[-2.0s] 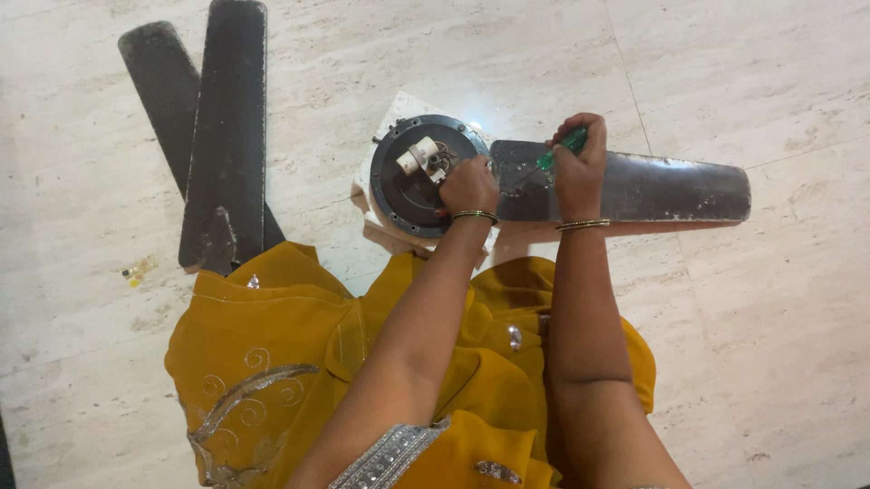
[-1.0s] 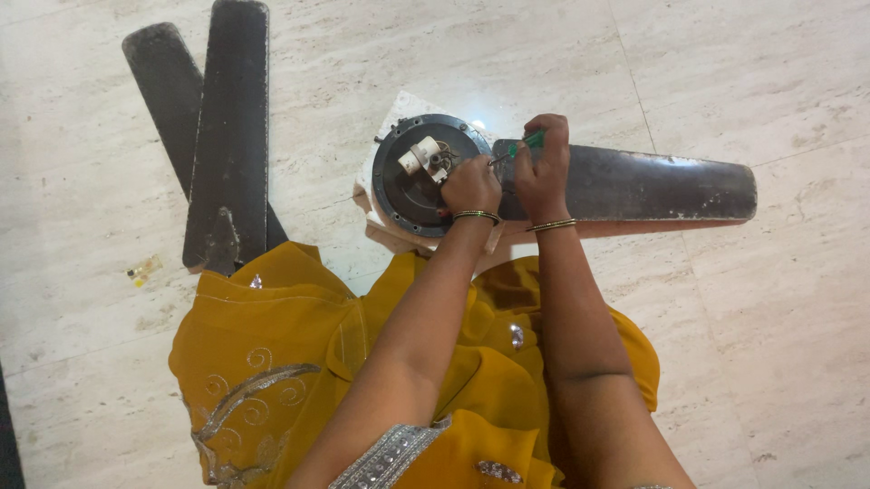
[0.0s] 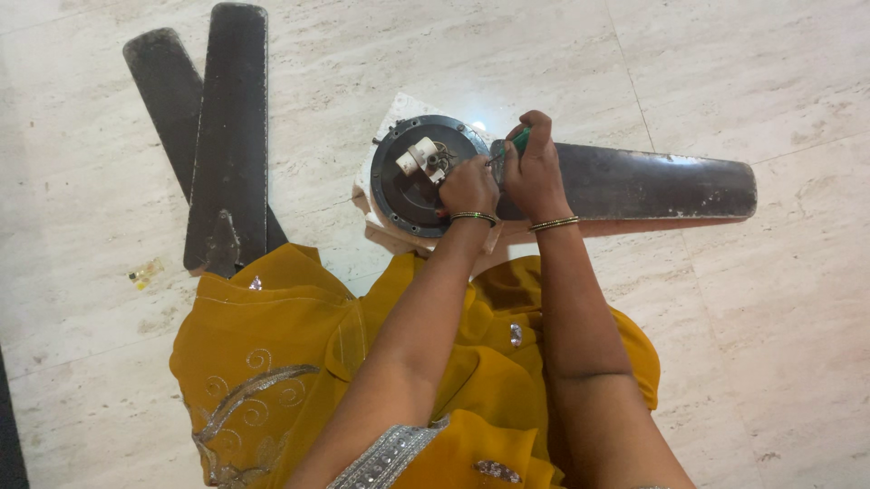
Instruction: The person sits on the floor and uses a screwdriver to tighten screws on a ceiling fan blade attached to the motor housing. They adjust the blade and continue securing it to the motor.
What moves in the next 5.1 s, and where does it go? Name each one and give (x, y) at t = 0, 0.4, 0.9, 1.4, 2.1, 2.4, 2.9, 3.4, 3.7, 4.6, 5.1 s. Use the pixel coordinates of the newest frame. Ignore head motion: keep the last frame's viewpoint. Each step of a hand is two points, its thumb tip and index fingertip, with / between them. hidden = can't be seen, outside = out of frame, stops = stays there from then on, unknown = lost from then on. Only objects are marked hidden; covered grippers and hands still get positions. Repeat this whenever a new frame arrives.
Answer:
green-handled screwdriver: (514, 145) (509, 144) (496, 146) (558, 161) (517, 155) (517, 148) (524, 148) (517, 146) (512, 147) stops
dark fan blade: (627, 183) (627, 183) (627, 183) (626, 181) (618, 168) (615, 161) (595, 160) (601, 206) (596, 186) (599, 180) (591, 178)
left hand: (487, 168)/(486, 162) (488, 168)/(486, 161) (491, 164)/(488, 169) (492, 171)/(488, 159) (525, 212)/(515, 190) (534, 208)/(530, 185) (531, 210)/(530, 190) (511, 201)/(512, 184) (514, 202)/(513, 186) (521, 201)/(518, 187) (505, 203)/(497, 183)
right hand: (510, 143)/(523, 119) (505, 133)/(513, 120) (495, 147)/(496, 131) (571, 128)/(577, 117) (501, 156)/(500, 147) (502, 151)/(496, 136) (510, 150)/(504, 148) (499, 147)/(495, 142) (494, 149)/(490, 142) stops

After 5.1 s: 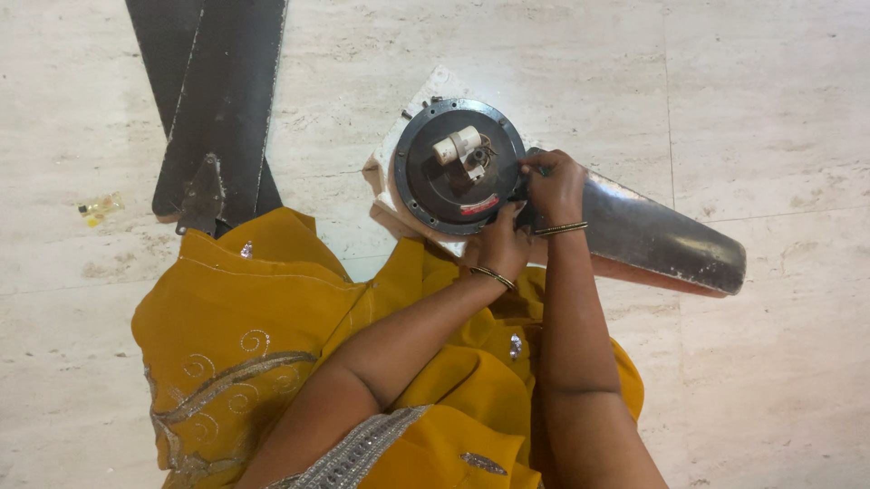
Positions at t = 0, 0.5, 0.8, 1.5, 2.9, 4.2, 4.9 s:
green-handled screwdriver: (544, 171) (539, 170) (546, 173) hidden (586, 162) (551, 161) (545, 161)
left hand: (526, 224)/(523, 201) (516, 218)/(514, 187) (518, 212)/(515, 201) (513, 219)/(510, 218) (514, 212)/(515, 174) (519, 204)/(509, 174) (523, 194)/(510, 182)
right hand: (525, 169)/(524, 159) (530, 169)/(525, 161) (529, 168)/(528, 160) (528, 167)/(526, 163) (593, 152)/(620, 144) (554, 158)/(560, 145) (552, 159)/(552, 138)

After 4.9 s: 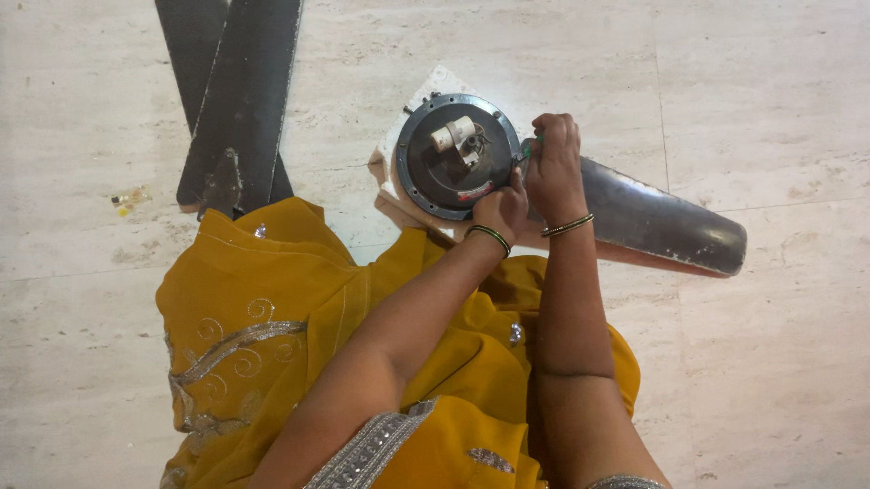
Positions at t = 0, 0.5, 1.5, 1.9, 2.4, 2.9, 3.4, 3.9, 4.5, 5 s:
green-handled screwdriver: (531, 147) (566, 144) (556, 144) (543, 145) (540, 146) (544, 159) (540, 151) stops
left hand: (519, 188)/(507, 177) (512, 198)/(509, 166) (512, 201)/(511, 167) (511, 197)/(507, 163) (518, 181)/(507, 205) (515, 198)/(514, 167) (525, 228)/(513, 217) (520, 198)/(524, 188) (525, 200)/(531, 200) (517, 218)/(509, 196)
right hand: (539, 144)/(536, 123) (580, 134)/(583, 118) (569, 136)/(572, 122) (558, 141)/(557, 127) (549, 143)/(549, 129) (525, 155)/(530, 145) (515, 153)/(520, 153) stops

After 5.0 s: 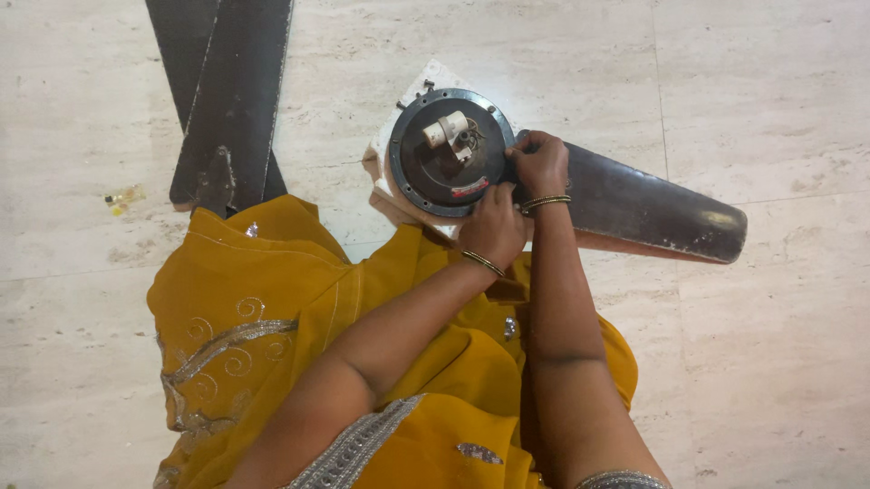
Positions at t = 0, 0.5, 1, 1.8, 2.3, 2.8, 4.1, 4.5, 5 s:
green-handled screwdriver: (529, 149) (526, 150) (553, 167) (558, 138) (542, 139) (576, 137) (547, 140) (542, 140) (559, 139)
right hand: (508, 151)/(517, 153) (508, 151)/(516, 151) (556, 147)/(560, 126) (563, 128)/(582, 116) (545, 128)/(561, 116) (583, 121)/(602, 109) (549, 132)/(562, 119) (541, 133)/(555, 119) (564, 130)/(576, 119)

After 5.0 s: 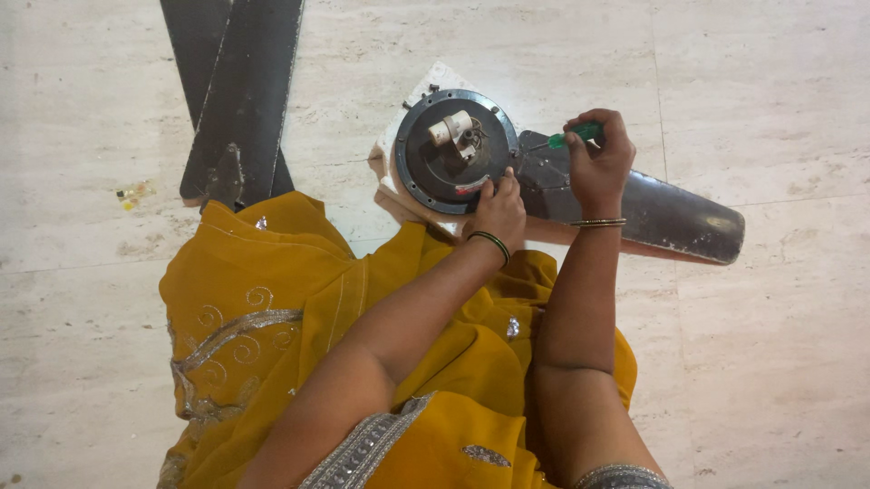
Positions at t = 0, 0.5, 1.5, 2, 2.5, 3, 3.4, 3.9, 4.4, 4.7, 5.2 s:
green-handled screwdriver: (563, 139) (555, 140) (544, 143) (541, 144) (570, 152) hidden hidden hidden hidden hidden hidden
dark fan blade: (633, 206) (633, 206) (629, 206) (626, 206) (625, 207) (626, 202) (629, 201) (633, 199) (630, 191) (626, 187) (634, 223)
left hand: (519, 216)/(511, 193) (518, 212)/(512, 188) (514, 211)/(510, 187) (514, 210)/(510, 187) (515, 209)/(510, 189) (514, 210)/(510, 191) (513, 210)/(509, 189) (514, 221)/(509, 190) (526, 244)/(527, 243) (537, 202)/(539, 200) (528, 199)/(532, 203)
right hand: (568, 130)/(580, 118) (555, 135)/(566, 124) (540, 133)/(565, 120) (535, 131)/(563, 116) (582, 138)/(591, 133) (515, 157)/(513, 153) (511, 152)/(519, 153) (517, 153)/(519, 147) (516, 149)/(516, 149) (510, 149)/(516, 148) (512, 148)/(518, 140)

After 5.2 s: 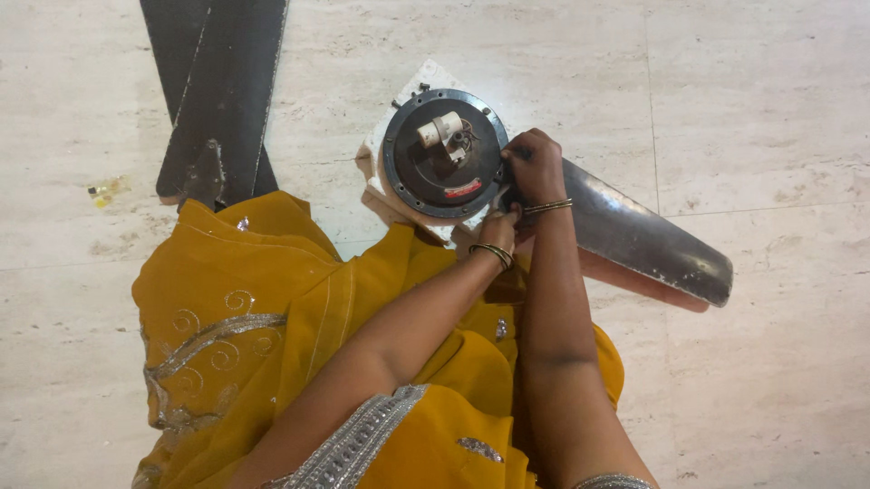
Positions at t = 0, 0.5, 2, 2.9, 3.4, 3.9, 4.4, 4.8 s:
dark fan blade: (620, 231) (619, 231) (660, 220) (670, 223) (655, 225) stops
left hand: (517, 204)/(521, 208) (519, 212)/(520, 209) (513, 207)/(517, 208) (517, 208)/(521, 204) (513, 216)/(519, 208) (516, 212)/(504, 188) (516, 211)/(514, 199) (516, 210)/(516, 206)

